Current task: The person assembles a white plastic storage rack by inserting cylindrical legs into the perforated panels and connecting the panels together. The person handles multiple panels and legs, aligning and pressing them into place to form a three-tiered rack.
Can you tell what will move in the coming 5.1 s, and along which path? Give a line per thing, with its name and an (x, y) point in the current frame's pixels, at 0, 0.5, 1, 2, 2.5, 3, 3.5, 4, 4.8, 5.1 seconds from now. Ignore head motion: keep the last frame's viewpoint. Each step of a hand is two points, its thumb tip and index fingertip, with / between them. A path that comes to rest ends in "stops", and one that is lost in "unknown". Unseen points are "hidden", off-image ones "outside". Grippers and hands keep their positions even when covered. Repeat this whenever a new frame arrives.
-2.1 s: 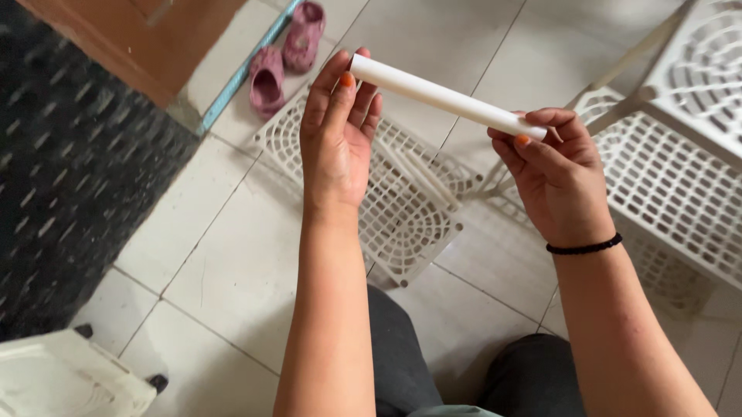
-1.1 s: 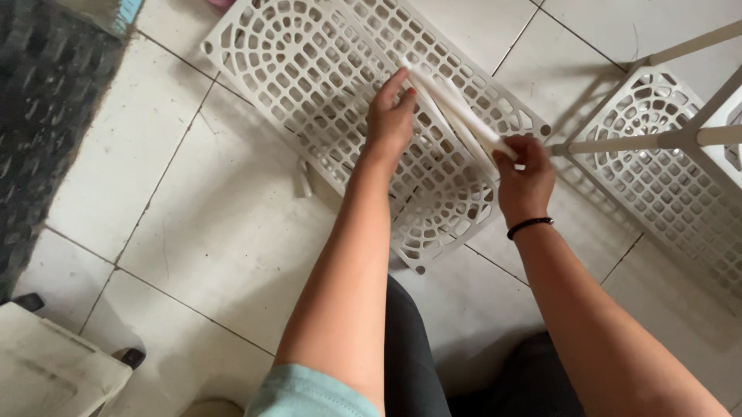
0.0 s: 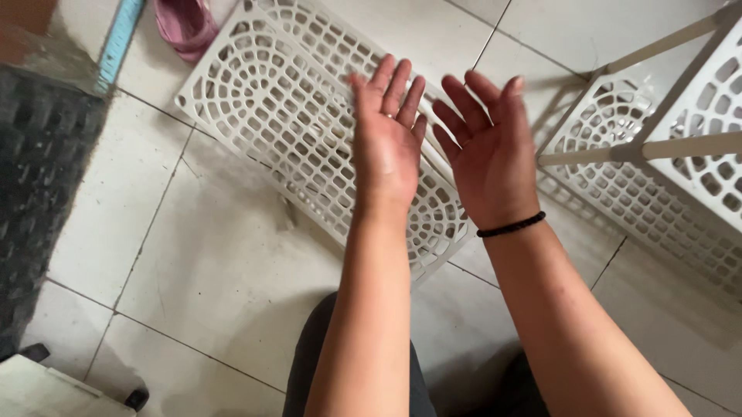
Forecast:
white perforated shelf panel: (705, 133) (705, 133) (705, 133) (705, 133) (705, 133) (732, 105) outside outside outside outside
left hand: (355, 81)/(390, 61) (287, 92)/outside unknown
right hand: (520, 88)/(468, 80) outside unknown

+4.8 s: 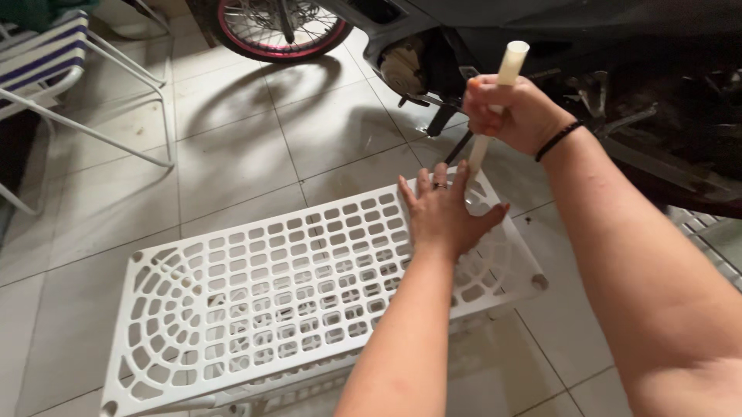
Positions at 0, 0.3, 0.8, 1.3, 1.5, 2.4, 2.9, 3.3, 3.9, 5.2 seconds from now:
white plastic tube leg: (495, 107) (486, 104) (488, 104) (493, 107) (489, 83) (433, 324) outside hidden hidden outside
white perforated shelf panel: (322, 290) (306, 288) (311, 286) (308, 285) (307, 284) (317, 334) stops
left hand: (504, 212)/(458, 160) (499, 213)/(458, 158) (505, 208)/(456, 158) (502, 212)/(460, 158) (499, 206)/(459, 162) (326, 263)/(320, 228) outside outside unknown
right hand: (466, 83)/(473, 97) (456, 106)/(489, 104) (474, 125)/(485, 121) (474, 59)/(474, 95) (480, 36)/(492, 77) (459, 313)/(437, 269) (533, 415)/(487, 411) outside unknown

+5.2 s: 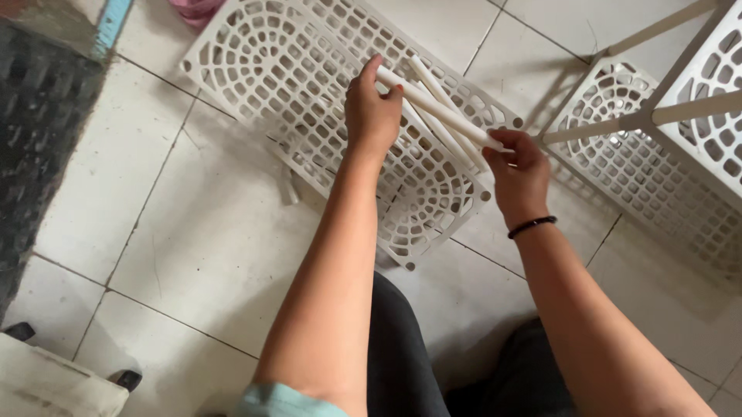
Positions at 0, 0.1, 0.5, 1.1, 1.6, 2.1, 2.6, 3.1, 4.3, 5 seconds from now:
white plastic tube leg: (443, 112) (441, 111) (440, 117) (455, 122) stops
white perforated shelf panel: (710, 98) (710, 98) (710, 98) (710, 98) (710, 98) (710, 98) (710, 98) outside outside outside
white plastic tiered rack: (655, 156) (655, 156) (655, 156) (655, 156) (655, 156) (655, 156) (655, 156) outside outside outside
left hand: (398, 86)/(379, 55) (410, 90)/(391, 58) (440, 137)/(449, 111) (355, 53)/(407, 22) outside outside outside (683, 72)/(680, 37) (726, 67)/(707, 53) outside
right hand: (488, 151)/(493, 136) (485, 151)/(491, 141) (474, 157)/(480, 146) (591, 73)/(523, 55) outside outside outside (739, 72)/outside (720, 85)/(705, 76) outside

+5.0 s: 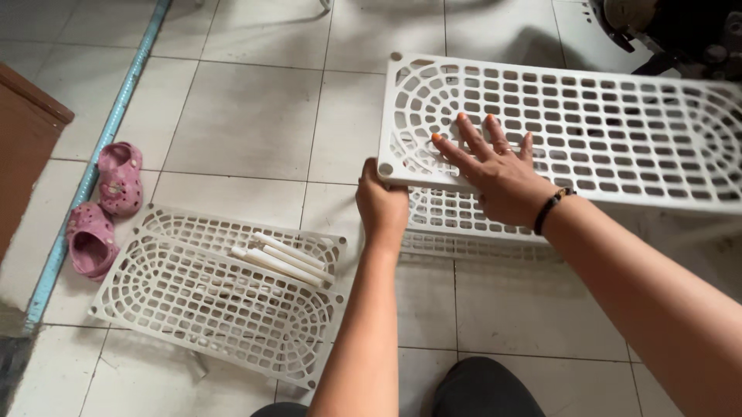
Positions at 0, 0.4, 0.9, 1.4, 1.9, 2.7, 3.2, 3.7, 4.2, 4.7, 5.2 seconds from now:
white perforated shelf panel: (562, 130) (557, 107) (563, 117) (554, 122) (518, 154) (500, 187) (475, 181) (493, 163) (441, 169) (449, 166) (448, 176)
white plastic tiered rack: (516, 208) (512, 179) (513, 184) (504, 179) (448, 85) (429, 97) (385, 90) (394, 86) (387, 35) (445, 18) (421, 30)
left hand: (399, 168)/(392, 164) (463, 239)/(446, 224) (379, 165)/(361, 150) (369, 150)/(385, 132) (366, 69)/(374, 86) (360, 90)/(366, 117) (320, 77)/(330, 105) (342, 50)/(347, 68) (313, 102)/(310, 135) (365, 55)/(399, 78) (384, 84)/(410, 115)
right hand: (491, 192)/(433, 139) (515, 216)/(460, 147) (367, 165)/(367, 109) (376, 148)/(379, 123) (383, 125)/(403, 99) (376, 169)/(396, 177) (375, 195)/(398, 192) (401, 149)/(419, 152) (483, 73)/(478, 81) (552, 90)/(541, 96) (557, 79)/(575, 76)

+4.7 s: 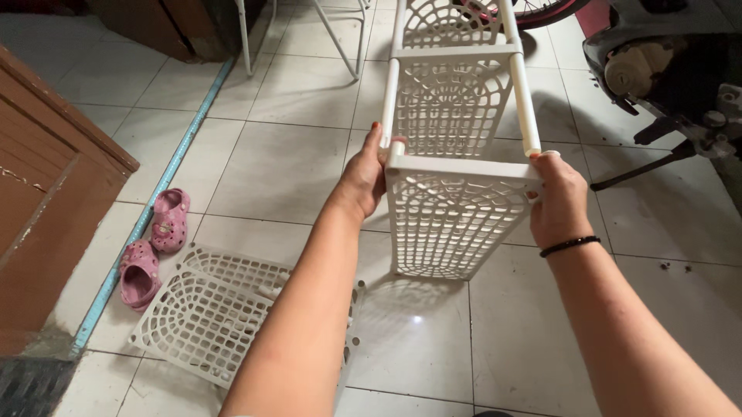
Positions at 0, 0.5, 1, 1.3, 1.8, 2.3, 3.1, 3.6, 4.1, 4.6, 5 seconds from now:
white perforated shelf panel: (454, 218) (453, 228) (450, 232) (453, 202) (466, 169) (461, 166) (525, 195) (526, 167) (510, 172) (453, 205) (455, 200)
white plastic tiered rack: (450, 93) (430, 103) (434, 112) (457, 125) (450, 193) (440, 224) (467, 245) (470, 223) (421, 175) (367, 126) (377, 102)
left hand: (376, 124)/(407, 142) (391, 147)/(414, 173) (354, 154)/(388, 170) (336, 220)/(337, 235) (346, 195)/(345, 194) (370, 182)/(367, 171) (325, 200)/(359, 184) (354, 117)/(360, 115) (400, 15)/(427, 15) (407, 107)/(420, 104) (391, 94)/(398, 117)
right hand: (538, 155)/(530, 159) (541, 146)/(559, 143) (421, 208)/(450, 181) (458, 135)/(490, 134) (654, 126)/(632, 150) (634, 175)/(644, 183) (331, 190)/(323, 176) (356, 131)/(349, 123) (409, 37)/(413, 30) (414, 134)/(414, 111) (404, 156)/(405, 120)

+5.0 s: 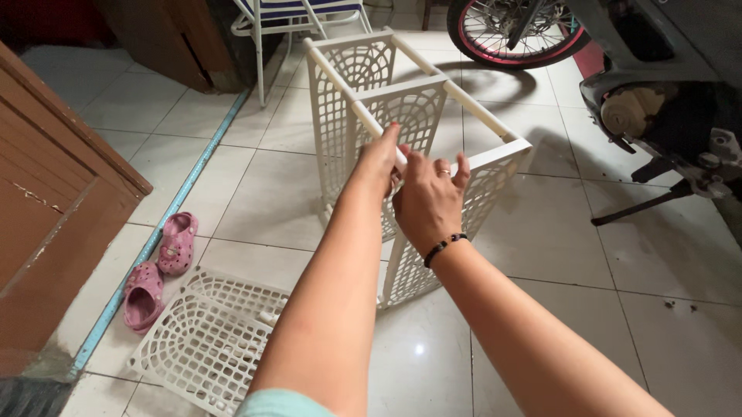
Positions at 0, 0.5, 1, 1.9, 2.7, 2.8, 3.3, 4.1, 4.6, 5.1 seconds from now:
white perforated shelf panel: (454, 226) (459, 228) (448, 235) (396, 255) (434, 312) (446, 288) (449, 279) (486, 208) (438, 223) (392, 181)
white plastic tiered rack: (383, 133) (384, 132) (387, 142) (385, 142) (342, 129) (321, 134) (355, 140) (366, 207) stops
left hand: (397, 126)/(403, 146) (357, 121)/(368, 142) (362, 129)/(366, 152) (467, 141)/(465, 150) (425, 92)/(432, 124) (404, 96)/(414, 129) (431, 112)/(435, 133) (411, 252)/(398, 213) (382, 210)/(352, 184) (87, 138)/outside
right hand: (406, 184)/(408, 151) (401, 207)/(398, 185) (388, 208)/(383, 189) (459, 182)/(470, 188) (448, 218)/(477, 210) (465, 227)/(485, 215) (482, 215)/(499, 203) (692, 71)/(650, 87) (715, 148)/(680, 131) (721, 182)/(670, 214)

